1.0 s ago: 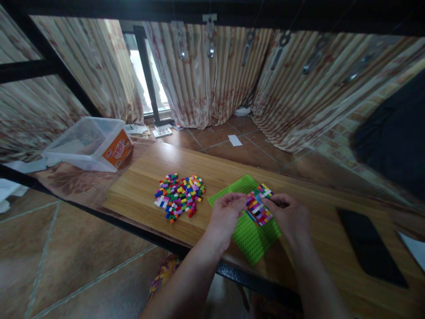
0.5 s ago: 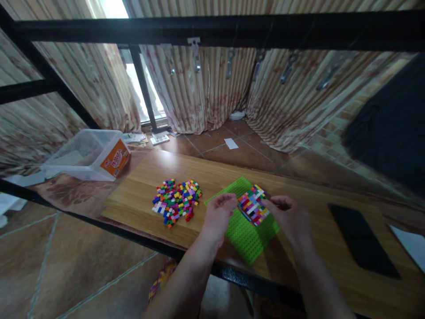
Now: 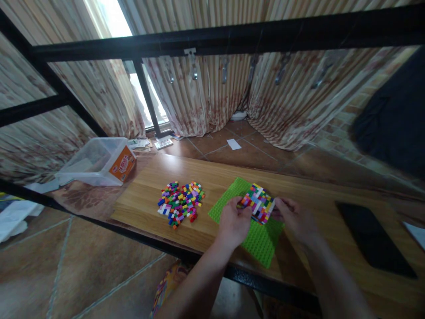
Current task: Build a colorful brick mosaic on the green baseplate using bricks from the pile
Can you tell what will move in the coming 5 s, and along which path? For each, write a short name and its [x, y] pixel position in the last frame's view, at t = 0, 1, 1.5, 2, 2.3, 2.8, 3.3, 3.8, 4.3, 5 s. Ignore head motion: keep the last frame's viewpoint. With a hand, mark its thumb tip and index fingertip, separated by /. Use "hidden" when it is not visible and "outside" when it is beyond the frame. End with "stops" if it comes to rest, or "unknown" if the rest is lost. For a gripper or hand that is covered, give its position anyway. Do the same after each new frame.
handful of red and orange bricks: [193, 216] [193, 216] [192, 219] [206, 208] [215, 202] [231, 208] [240, 211] [247, 204] [241, 202] [241, 202]
left hand: [251, 207]/[247, 199] [222, 199]/[223, 190] [221, 206]/[228, 198] [202, 195]/[202, 190] [201, 189]/[215, 190] [212, 185]/[233, 189] [241, 194]/[243, 202] [250, 202]/[247, 208] [242, 198]/[241, 203] [243, 197]/[241, 203]
right hand: [273, 199]/[271, 202] [221, 210]/[218, 208] [184, 217]/[183, 204] [203, 207]/[202, 207] [209, 205]/[209, 199] [231, 207]/[225, 201] [244, 202]/[241, 203] [249, 204]/[246, 204] [275, 196]/[273, 194] [264, 195]/[260, 193]

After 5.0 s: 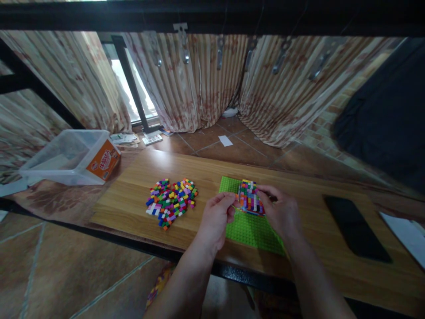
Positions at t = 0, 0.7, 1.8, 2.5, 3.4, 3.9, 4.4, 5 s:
handful of red and orange bricks: [236, 199] [234, 198] [242, 200] [249, 199] stops
left hand: [239, 195]/[237, 200] [240, 195]/[236, 199] [249, 197]/[242, 202] [259, 198]/[252, 205] stops
right hand: [259, 191]/[254, 190] [259, 183]/[252, 183] [255, 185]/[250, 183] [256, 199]/[247, 196] [262, 186]/[256, 188] [259, 187]/[253, 185] [261, 185]/[257, 179] [257, 183]/[253, 184]

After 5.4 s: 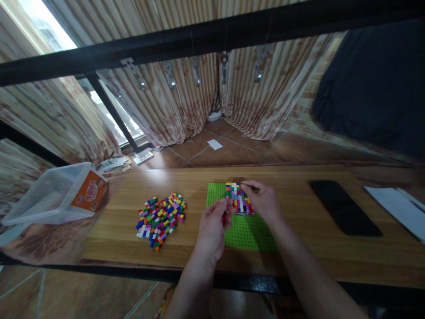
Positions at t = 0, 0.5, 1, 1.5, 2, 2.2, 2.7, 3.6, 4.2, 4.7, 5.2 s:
handful of red and orange bricks: [230, 205] [224, 211] [224, 213] [230, 206] [222, 204] hidden hidden hidden [221, 214] [229, 209] [231, 205]
left hand: [228, 195]/[232, 203] [209, 192]/[225, 196] [215, 193]/[227, 199] [231, 201]/[233, 212] [224, 198]/[228, 206] [225, 199]/[228, 206] [227, 199]/[228, 206] [224, 194]/[229, 202] [205, 190]/[225, 193] [212, 191]/[225, 197] [230, 202]/[233, 213]
right hand: [243, 184]/[239, 184] [231, 208]/[222, 206] [229, 210]/[226, 212] [235, 206]/[232, 202] [250, 193]/[251, 193] [244, 192]/[244, 190] [241, 191]/[242, 190] [242, 190]/[243, 185] [225, 218]/[221, 215] [232, 209]/[230, 208] [234, 209]/[231, 204]

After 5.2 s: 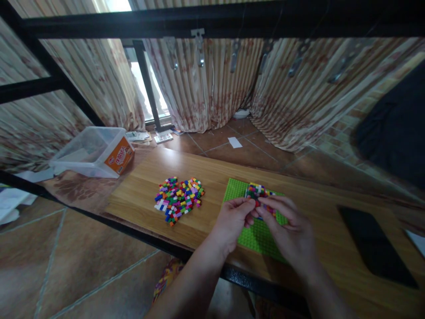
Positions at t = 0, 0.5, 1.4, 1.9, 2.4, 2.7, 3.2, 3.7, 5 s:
left hand: [258, 200]/[258, 212] [256, 197]/[259, 210] [252, 200]/[251, 204] [255, 203]/[255, 204] [254, 202]/[251, 203] [245, 202]/[244, 200] [217, 207]/[218, 202] [148, 214]/[153, 205] [153, 199]/[155, 194]
right hand: [259, 209]/[256, 203] [272, 204]/[268, 202] [264, 197]/[264, 198] [263, 195]/[263, 197] [270, 197]/[267, 200] [282, 197]/[277, 200] [265, 203]/[260, 202] [203, 217]/[201, 216] [219, 207]/[217, 201]

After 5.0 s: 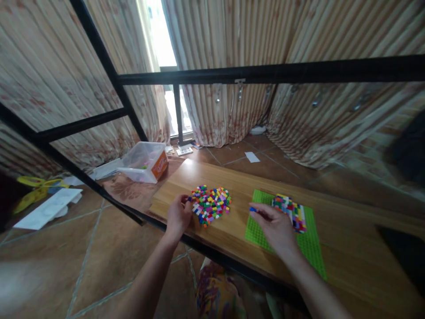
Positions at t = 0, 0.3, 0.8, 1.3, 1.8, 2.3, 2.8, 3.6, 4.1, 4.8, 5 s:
blue brick: [253, 210] [294, 211] [314, 209] [304, 200] [293, 200] [292, 200] hidden hidden hidden hidden hidden
blue brick: hidden [242, 202] [282, 200] [277, 195] [278, 195] [278, 196] [287, 196] [308, 218] [310, 200] [300, 199] [299, 200]
left hand: [189, 201]/[190, 198] [236, 204]/[240, 200] [276, 206]/[281, 203] [271, 201]/[273, 196] [273, 201]/[276, 199] [272, 202]/[274, 199] [283, 203]/[285, 202] [304, 224]/[300, 212] [284, 205]/[284, 204] [281, 207]/[282, 206] [280, 206]/[282, 205]
right hand: [251, 212]/[248, 207] [296, 215]/[290, 208] [319, 212]/[312, 209] [307, 203]/[298, 196] [298, 203]/[288, 199] [296, 202]/[288, 200] [304, 200]/[297, 193] [301, 224]/[295, 224] [309, 204]/[306, 205] [298, 201]/[293, 202] [298, 201]/[292, 200]

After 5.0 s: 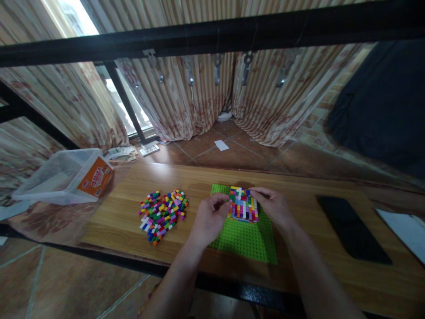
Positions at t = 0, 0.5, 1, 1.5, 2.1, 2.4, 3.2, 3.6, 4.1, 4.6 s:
green brick: hidden hidden hidden hidden hidden hidden [192, 214] [227, 208] [245, 214] [246, 208]
small white brick: hidden hidden hidden hidden hidden hidden [195, 211] [229, 209] [248, 213] [255, 194]
left hand: [230, 204]/[233, 202] [231, 208]/[233, 206] [232, 211]/[235, 208] [233, 211]/[234, 210] [163, 208]/[169, 203] [147, 222]/[154, 216] [194, 212]/[196, 220] [228, 210]/[228, 212] [247, 219]/[246, 222] [250, 213]/[248, 216]
right hand: [250, 191]/[247, 191] [250, 192]/[247, 192] [249, 191]/[247, 192] [274, 183]/[269, 186] [240, 200]/[238, 196] [231, 203]/[229, 199] [221, 208]/[218, 203] [228, 210]/[225, 209] [248, 215]/[244, 223] [258, 194]/[254, 195]

